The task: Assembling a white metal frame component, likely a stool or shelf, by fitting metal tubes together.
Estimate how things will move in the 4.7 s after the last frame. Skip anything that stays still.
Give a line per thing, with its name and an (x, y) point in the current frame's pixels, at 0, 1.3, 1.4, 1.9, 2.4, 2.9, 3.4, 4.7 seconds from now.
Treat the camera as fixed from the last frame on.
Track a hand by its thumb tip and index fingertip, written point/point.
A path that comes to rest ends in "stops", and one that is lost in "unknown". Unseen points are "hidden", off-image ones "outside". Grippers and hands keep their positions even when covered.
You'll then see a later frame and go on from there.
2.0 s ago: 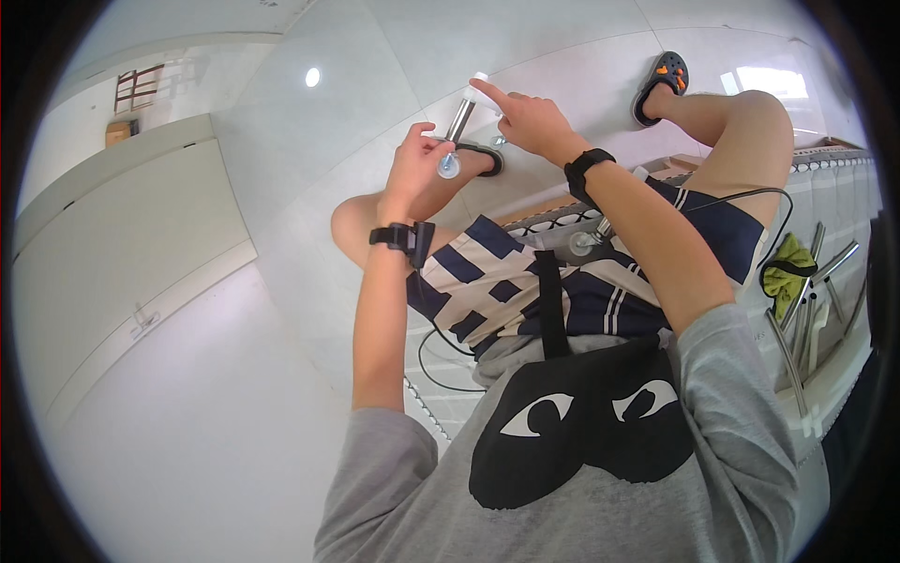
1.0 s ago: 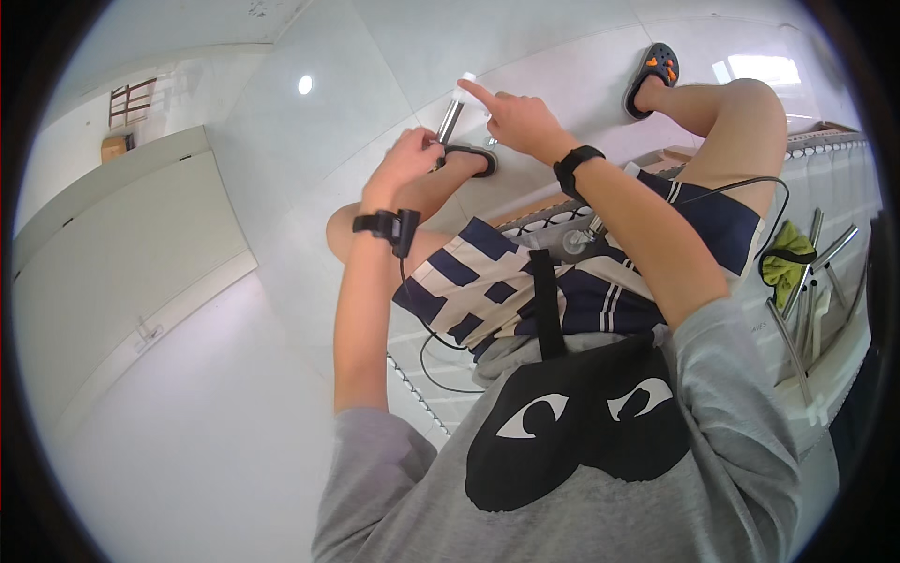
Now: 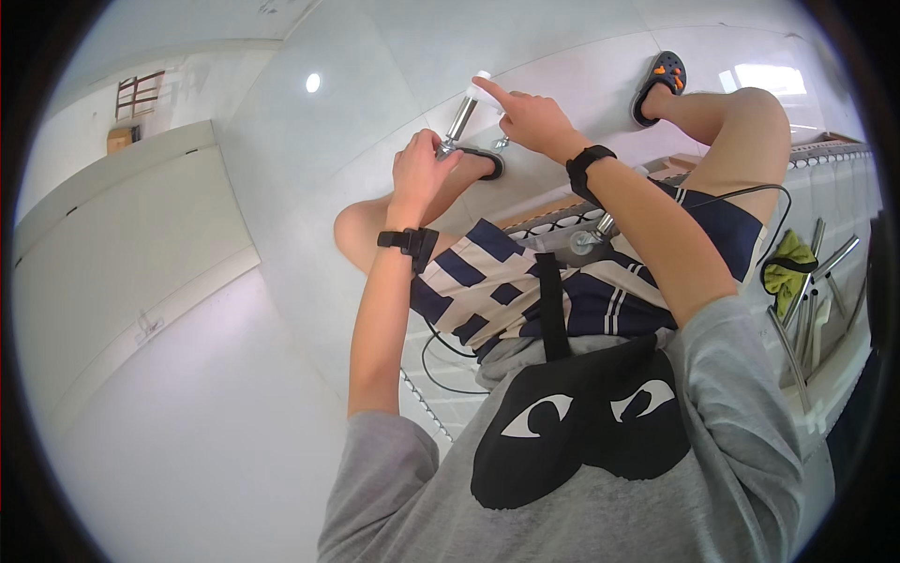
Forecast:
gray caster wheel: (443, 149) (435, 147) (435, 151) (446, 151) (445, 169) (440, 171) (443, 156) (445, 169)
left hand: (458, 152)/(437, 146) (457, 151)/(417, 125) (453, 151)/(414, 128) (461, 155)/(438, 149) (454, 154)/(445, 152) (447, 151)/(454, 160) (452, 155)/(438, 149) (449, 152)/(447, 150)

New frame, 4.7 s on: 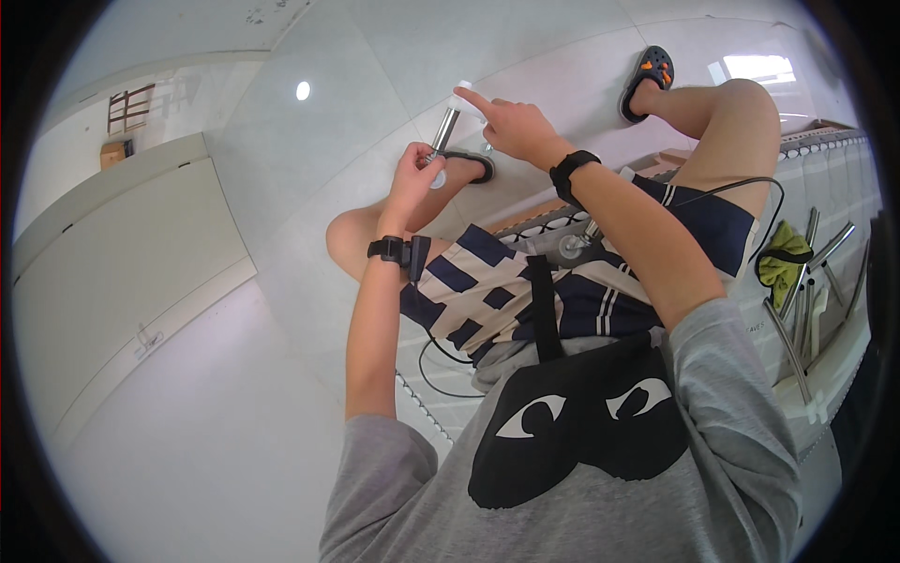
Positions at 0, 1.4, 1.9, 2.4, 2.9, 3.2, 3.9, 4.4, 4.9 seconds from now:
white plastic shelf with metal legs: (472, 115) (476, 116) (493, 119) (548, 144) (541, 145) (542, 140) (536, 139) (529, 149) (518, 150)
gray caster wheel: (436, 175) (433, 160) (441, 176) (462, 155) (463, 150) (460, 153) (455, 161) (451, 167) hidden
left hand: (439, 157)/(437, 155) (442, 157)/(441, 161) (446, 149)/(457, 158) (460, 134)/(463, 138) (462, 132)/(473, 136) (443, 131)/(427, 118) (458, 145)/(439, 125) (458, 155)/(455, 133) (453, 142)/(447, 142)
right hand: (495, 127)/(461, 90) (497, 127)/(463, 92) (505, 126)/(474, 88) (518, 114)/(490, 70) (520, 111)/(494, 67) (519, 106)/(496, 61) (516, 113)/(490, 69) (509, 118)/(478, 76) (507, 119)/(482, 77)

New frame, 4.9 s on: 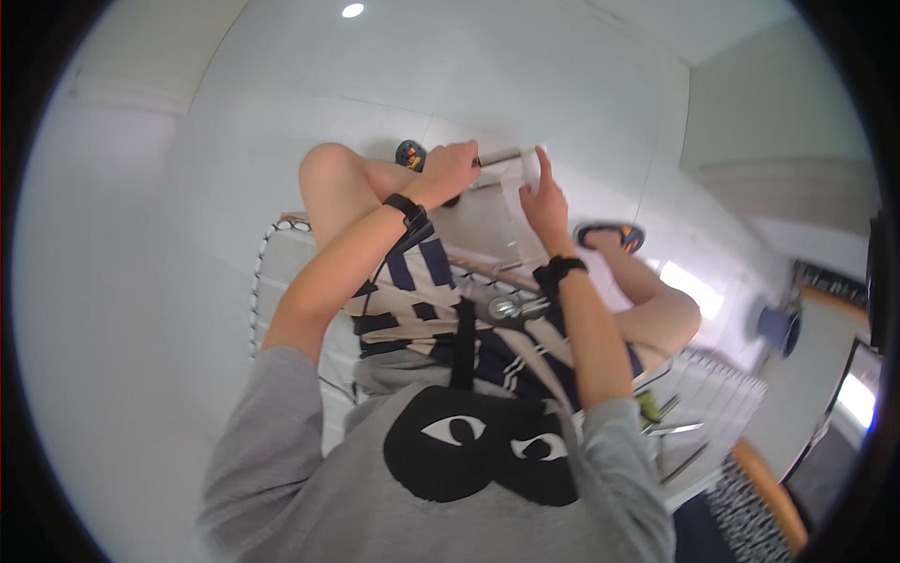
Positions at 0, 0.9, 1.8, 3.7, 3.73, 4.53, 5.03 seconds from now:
white plastic shelf with metal legs: (509, 214) (517, 168) (518, 165) (536, 212) (536, 212) (536, 212) (553, 222)
gray caster wheel: hidden hidden (442, 168) (663, 443) (660, 447) hidden hidden
left hand: (475, 168)/(470, 163) (466, 166)/(457, 156) (467, 170)/(464, 177) (580, 293)/(593, 287) (568, 275)/(578, 270) (537, 241)/(544, 244) (512, 207)/(548, 197)
right hand: (527, 190)/(542, 149) (519, 187)/(530, 147) (518, 189)/(529, 149) (657, 436)/(667, 437) (659, 440)/(668, 443) (636, 472)/(637, 475) (645, 368)/(654, 352)

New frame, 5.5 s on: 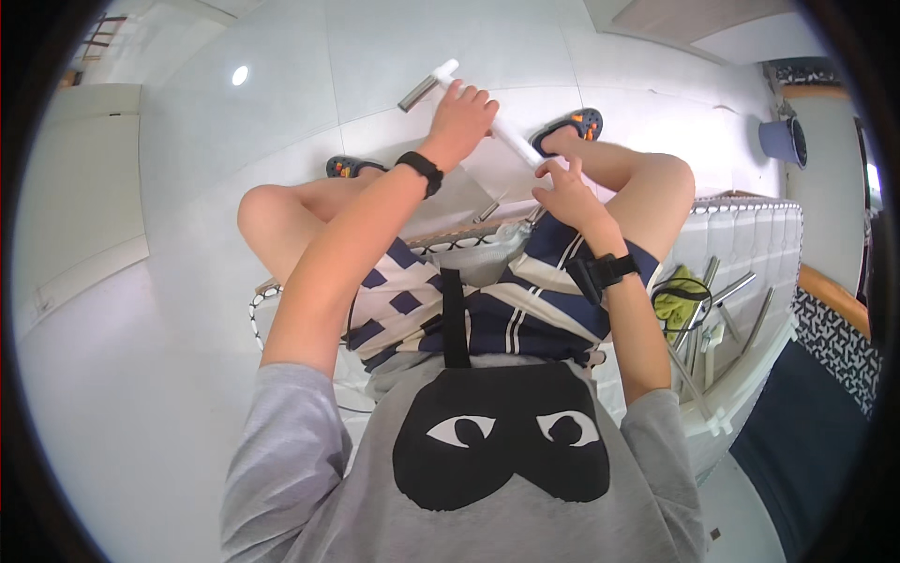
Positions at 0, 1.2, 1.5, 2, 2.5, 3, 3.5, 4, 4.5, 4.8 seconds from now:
white plastic shelf with metal legs: (506, 135) (444, 146) (447, 173) (448, 195) (456, 208) (461, 206) (464, 216) stops
gray caster wheel: hidden (492, 72) (505, 67) (478, 84) (478, 79) (477, 72) (485, 85) (488, 87) (487, 81) (467, 81)
left hand: (482, 132)/(489, 107) (457, 181)/(440, 177) (456, 112)/(442, 96) (470, 96)/(460, 92) (480, 97)/(466, 93) (483, 95)/(470, 90) (489, 102)/(476, 97) (480, 97)/(468, 93) stops
right hand: (537, 192)/(545, 166) (489, 84)/(477, 53) (500, 83)/(500, 73) (474, 88)/(479, 102) (498, 104)/(505, 107) (503, 84)/(497, 83) (519, 101)/(519, 92) (502, 82)/(500, 87) (510, 101)/(509, 90) (501, 97)/(490, 76)

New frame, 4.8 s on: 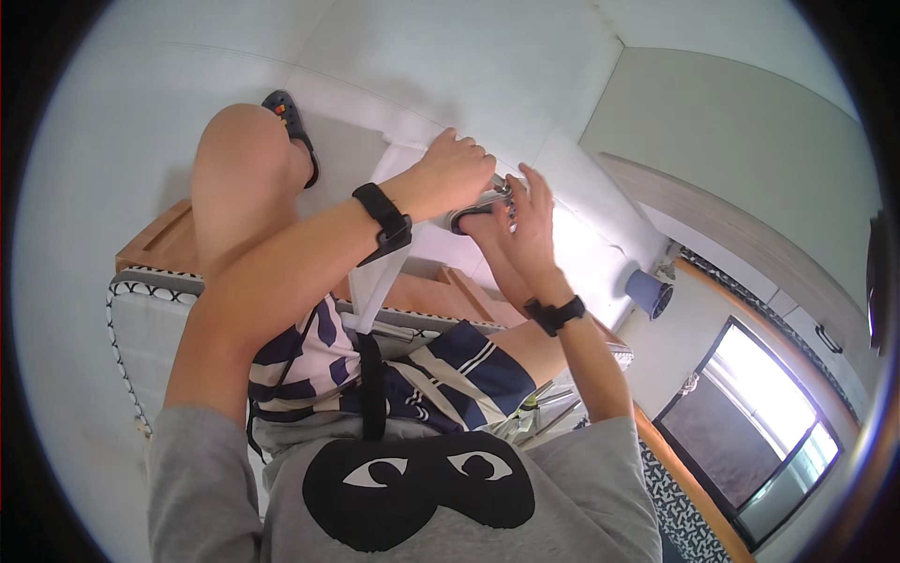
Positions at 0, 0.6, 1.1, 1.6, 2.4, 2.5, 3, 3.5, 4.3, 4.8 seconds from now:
white plastic shelf with metal legs: (380, 270) (381, 269) (381, 271) (382, 268) (383, 265) (385, 266) (388, 262) (392, 261) (406, 244) (421, 226)
gray caster wheel: (508, 200) (511, 191) (514, 197) (509, 188) (510, 194) (513, 195) (516, 181) (511, 185) (509, 174) (514, 147)
left hand: (483, 186)/(472, 174) (486, 195)/(475, 179) (485, 191)/(475, 176) (483, 188)/(473, 173) (478, 183)/(462, 168) (480, 180)/(463, 168) (483, 181)/(467, 170) (482, 181)/(467, 169) (480, 170)/(456, 160) (476, 162)/(454, 152)
right hand: (502, 207)/(510, 182) (508, 204)/(499, 202) (514, 189)/(500, 183) (506, 202)/(507, 189) (508, 167)/(490, 193) (511, 175)/(504, 199) (508, 190)/(507, 170) (511, 170)/(497, 180) (507, 181)/(507, 165) (554, 158)/(553, 145)

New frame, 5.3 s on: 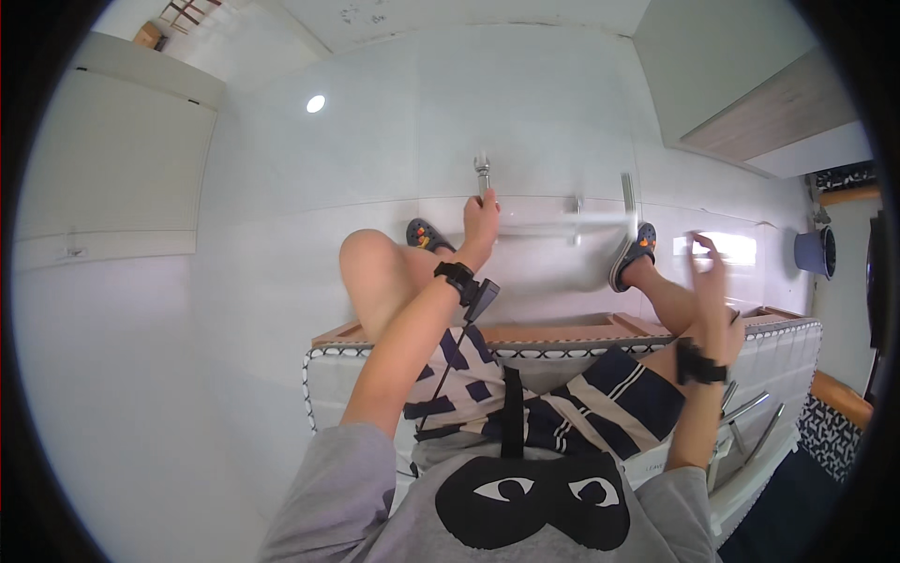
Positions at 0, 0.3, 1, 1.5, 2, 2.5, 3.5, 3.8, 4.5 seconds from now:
white plastic shelf with metal legs: (551, 225) (575, 197) (598, 220) (587, 211) (580, 204) (575, 200) (555, 199) (564, 202) (564, 201)
gray caster wheel: (482, 165) (485, 209) (532, 273) (521, 265) (507, 254) (508, 261) (514, 277) (508, 282) (513, 273)
left hand: (496, 188)/(496, 204) (515, 218)/(523, 223) (575, 301)/(581, 297) (526, 280)/(526, 265) (513, 265)/(512, 248) (511, 267)/(513, 259) (515, 280)/(512, 266) (514, 282)/(510, 284) (513, 278)/(511, 270)
right hand: (689, 250)/(692, 236) (819, 259)/(822, 248) (596, 374)/(608, 355) (566, 279)/(582, 270) (556, 266)/(579, 235) (560, 251)/(585, 223) (554, 250)/(567, 225) (558, 260)/(573, 233) (560, 254)/(575, 227)

